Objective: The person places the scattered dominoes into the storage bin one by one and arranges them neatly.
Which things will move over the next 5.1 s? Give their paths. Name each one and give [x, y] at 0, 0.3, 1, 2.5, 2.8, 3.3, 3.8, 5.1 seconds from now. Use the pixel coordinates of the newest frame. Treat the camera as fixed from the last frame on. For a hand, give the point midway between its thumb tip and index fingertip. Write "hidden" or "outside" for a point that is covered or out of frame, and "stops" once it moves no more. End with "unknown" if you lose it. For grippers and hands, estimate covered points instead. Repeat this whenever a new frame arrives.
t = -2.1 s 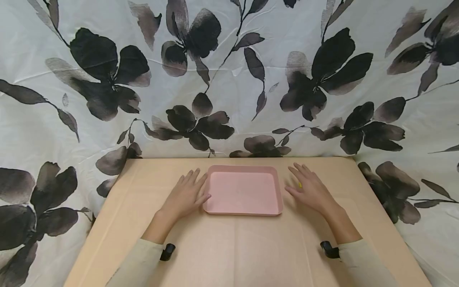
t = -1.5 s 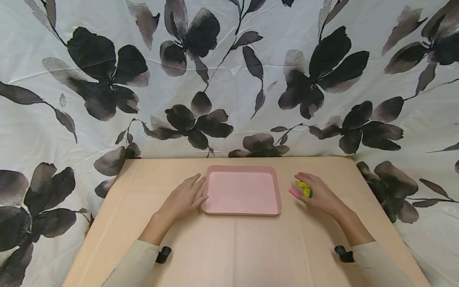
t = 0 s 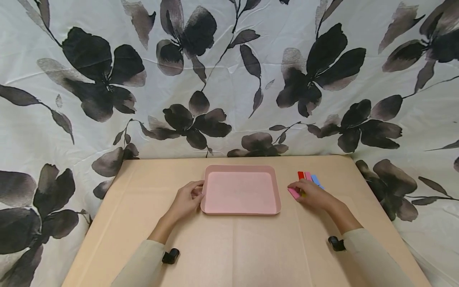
pink domino: [294, 193] [293, 192] [289, 187] [239, 178] [231, 180] [223, 181] [218, 181] [215, 181]
right hand: [292, 195] [292, 195] [287, 189] [235, 179] [228, 182] [220, 184] [215, 184] [214, 184]

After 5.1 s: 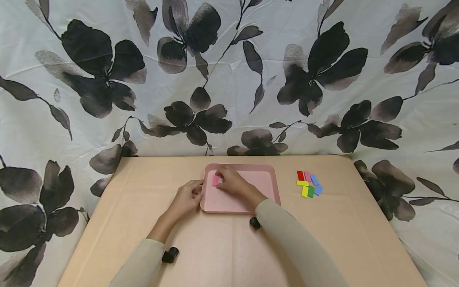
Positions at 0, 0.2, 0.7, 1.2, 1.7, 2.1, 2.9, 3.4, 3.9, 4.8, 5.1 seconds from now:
right hand: [214, 183] [214, 183] [215, 181] [223, 174] [241, 166] [268, 167] [306, 172] [309, 176] [308, 178] [308, 174] [302, 172]

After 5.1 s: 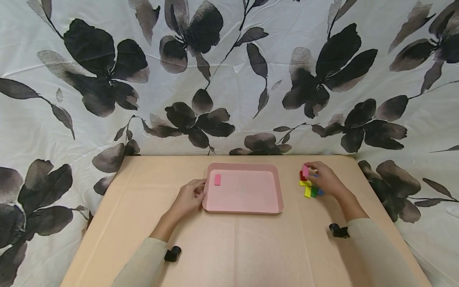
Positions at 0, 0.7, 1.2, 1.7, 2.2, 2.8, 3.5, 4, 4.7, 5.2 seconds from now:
pink domino: [306, 171] [283, 169] [262, 171] [242, 176] [232, 180] [225, 184] [224, 180] stops
right hand: [306, 171] [281, 170] [261, 173] [240, 178] [229, 183] [222, 185] [221, 182] [222, 181] [222, 179] [227, 175]

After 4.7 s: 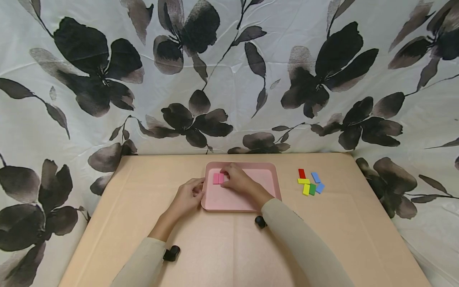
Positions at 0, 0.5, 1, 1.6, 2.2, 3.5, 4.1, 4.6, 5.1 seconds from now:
yellow domino: [306, 189] [306, 189] [306, 189] [306, 189] [306, 189] [305, 189] [301, 186] [284, 179] [259, 173]
right hand: [219, 180] [225, 175] [239, 171] [279, 172] [300, 182] [303, 191] [300, 187] [281, 179] [256, 175]

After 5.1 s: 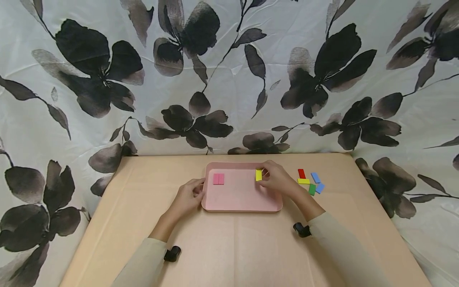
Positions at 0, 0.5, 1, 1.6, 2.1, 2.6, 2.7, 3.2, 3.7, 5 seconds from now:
yellow domino: [259, 175] [244, 173] [233, 177] [228, 184] stops
right hand: [256, 177] [242, 175] [230, 179] [224, 186] [224, 188] [222, 187] [222, 187] [222, 186] [222, 187] [247, 174]

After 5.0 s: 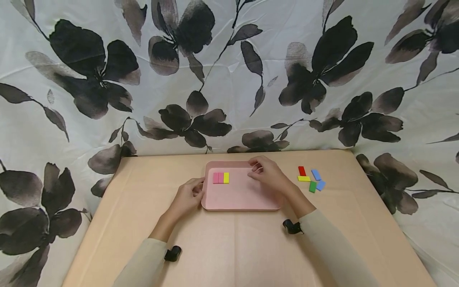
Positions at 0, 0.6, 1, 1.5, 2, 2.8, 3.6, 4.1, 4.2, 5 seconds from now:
yellow domino: [304, 179] [304, 179] [304, 179] [304, 179] [303, 177] [303, 179] [303, 189] [303, 189] [302, 188] [278, 175]
right hand: [247, 170] [284, 170] [300, 173] [304, 179] [303, 182] [303, 181] [304, 188] [304, 188] [304, 187] [280, 174]

